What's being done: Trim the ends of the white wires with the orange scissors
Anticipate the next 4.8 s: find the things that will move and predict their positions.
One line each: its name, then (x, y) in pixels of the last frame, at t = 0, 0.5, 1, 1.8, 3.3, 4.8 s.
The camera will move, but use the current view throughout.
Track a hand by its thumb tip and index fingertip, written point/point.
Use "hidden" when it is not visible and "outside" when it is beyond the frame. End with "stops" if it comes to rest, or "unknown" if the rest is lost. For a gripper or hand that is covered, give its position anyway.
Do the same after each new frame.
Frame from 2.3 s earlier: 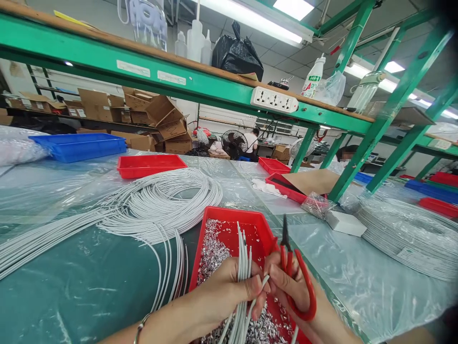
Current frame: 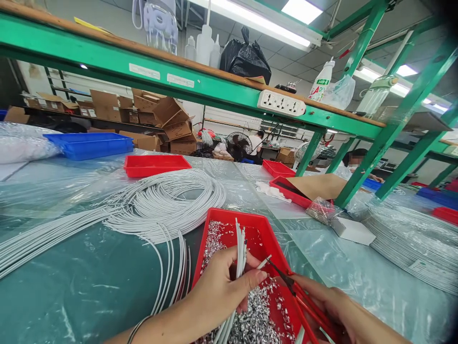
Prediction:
orange-handled scissors: hidden hidden (339, 297) (296, 264) (291, 250) hidden
bundle of white wires: (240, 272) (240, 276) (241, 279) (243, 279) (246, 284) (237, 271)
left hand: (264, 270)/(252, 270) (272, 283)/(255, 275) (270, 277)/(269, 294) (274, 291)/(263, 290) (273, 291)/(278, 301) (266, 277)/(251, 273)

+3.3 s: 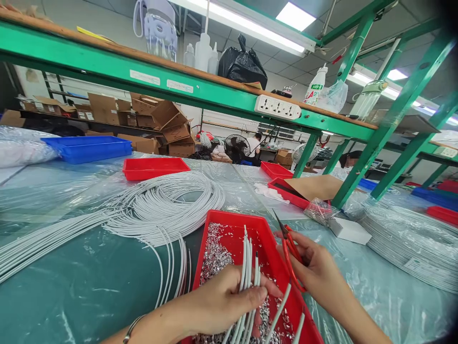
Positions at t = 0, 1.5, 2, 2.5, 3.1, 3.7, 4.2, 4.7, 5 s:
orange-handled scissors: (288, 248) hidden hidden (316, 293) (287, 265) (291, 267) (296, 274) (297, 271) (300, 283)
bundle of white wires: (246, 282) (237, 270) (235, 271) (236, 274) (235, 276) (234, 277) (239, 279) (241, 279) (243, 284)
left hand: (271, 288)/(277, 298) (265, 274)/(251, 272) (269, 281)/(247, 277) (261, 278)/(254, 298) (268, 289)/(252, 293) (266, 279)/(264, 300) (268, 277)/(264, 294) (268, 278)/(261, 296) (272, 295)/(263, 309)

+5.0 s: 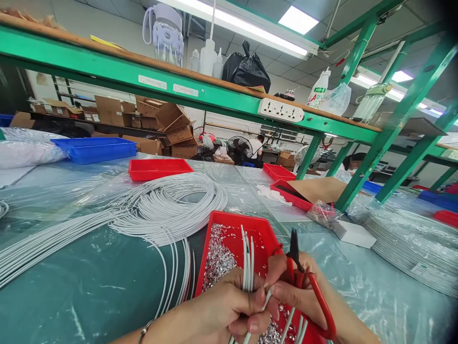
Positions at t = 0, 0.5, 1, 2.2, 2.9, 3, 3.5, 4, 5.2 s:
orange-handled scissors: (303, 282) (295, 269) (286, 249) (290, 265) (299, 274) (320, 266) (297, 253) (294, 251) (295, 242)
bundle of white wires: (248, 282) (244, 275) (241, 271) (243, 255) (247, 258) (247, 258) (253, 272) (250, 267) (241, 262)
left hand: (275, 293)/(266, 307) (271, 269)/(260, 281) (256, 248)/(254, 252) (271, 248)/(258, 250) (267, 251)/(265, 269) (270, 252)/(267, 270) (276, 275)/(273, 278) (283, 275)/(269, 274) (267, 242)/(266, 249)
right hand: (269, 296)/(268, 289) (264, 275)/(280, 280) (269, 257)/(283, 264) (299, 286)/(280, 254) (300, 284)/(280, 265) (298, 270)/(281, 260) (279, 256)/(279, 271) (275, 248)/(276, 267) (294, 246)/(283, 228)

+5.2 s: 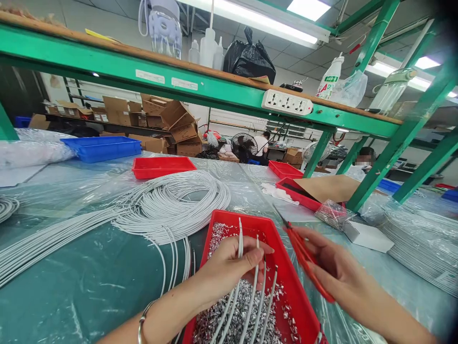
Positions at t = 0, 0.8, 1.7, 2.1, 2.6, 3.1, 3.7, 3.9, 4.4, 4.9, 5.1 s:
orange-handled scissors: (301, 248) hidden (301, 262) (300, 259) (293, 263) (300, 263) (294, 260) (294, 246) (291, 243) (300, 270) (296, 284)
bundle of white wires: (239, 269) (238, 269) (245, 273) (247, 273) (244, 272) (243, 272) (251, 283) (246, 271) (243, 267) (243, 274) (248, 276)
left hand: (268, 248)/(268, 255) (272, 255)/(260, 259) (274, 274)/(271, 285) (273, 278)/(270, 284) (274, 279)/(257, 272) (279, 271)/(269, 291) (291, 295)/(282, 302) (266, 251)/(269, 250) (253, 240)/(275, 251) (259, 244)/(261, 256) (273, 263)/(263, 274)

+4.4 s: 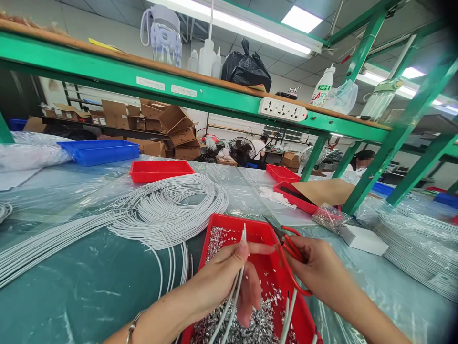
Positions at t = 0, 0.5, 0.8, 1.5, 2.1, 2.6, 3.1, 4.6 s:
orange-handled scissors: (287, 246) (296, 272) (292, 287) hidden hidden (323, 280) (293, 262) (298, 245)
bundle of white wires: (240, 270) (240, 277) (246, 279) (237, 277) (237, 277) (248, 288) (246, 290) (242, 288)
left hand: (250, 243)/(272, 254) (256, 247)/(258, 259) (269, 266)/(261, 278) (270, 271)/(255, 270) (268, 270)/(255, 273) (272, 274)/(267, 296) (270, 279)/(268, 286) (259, 256)/(270, 266)
right hand: (279, 246)/(292, 265) (291, 280)/(279, 249) (294, 303)/(276, 272) unknown

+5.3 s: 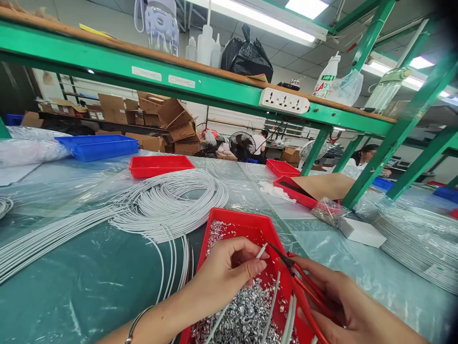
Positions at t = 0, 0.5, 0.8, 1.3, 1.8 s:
orange-handled scissors: (298, 277) (297, 281) (302, 284) (300, 259) (296, 257)
bundle of white wires: (243, 277) (243, 276) (248, 283) (258, 293) (255, 297)
left hand: (268, 262)/(259, 266) (270, 265)/(258, 264) (266, 261)/(263, 280) (275, 283)/(271, 291) (279, 282)/(270, 294)
right hand: (301, 307)/(283, 264) (304, 301)/(284, 262) (311, 304)/(290, 264) (274, 254)/(289, 285) (275, 256)/(286, 286)

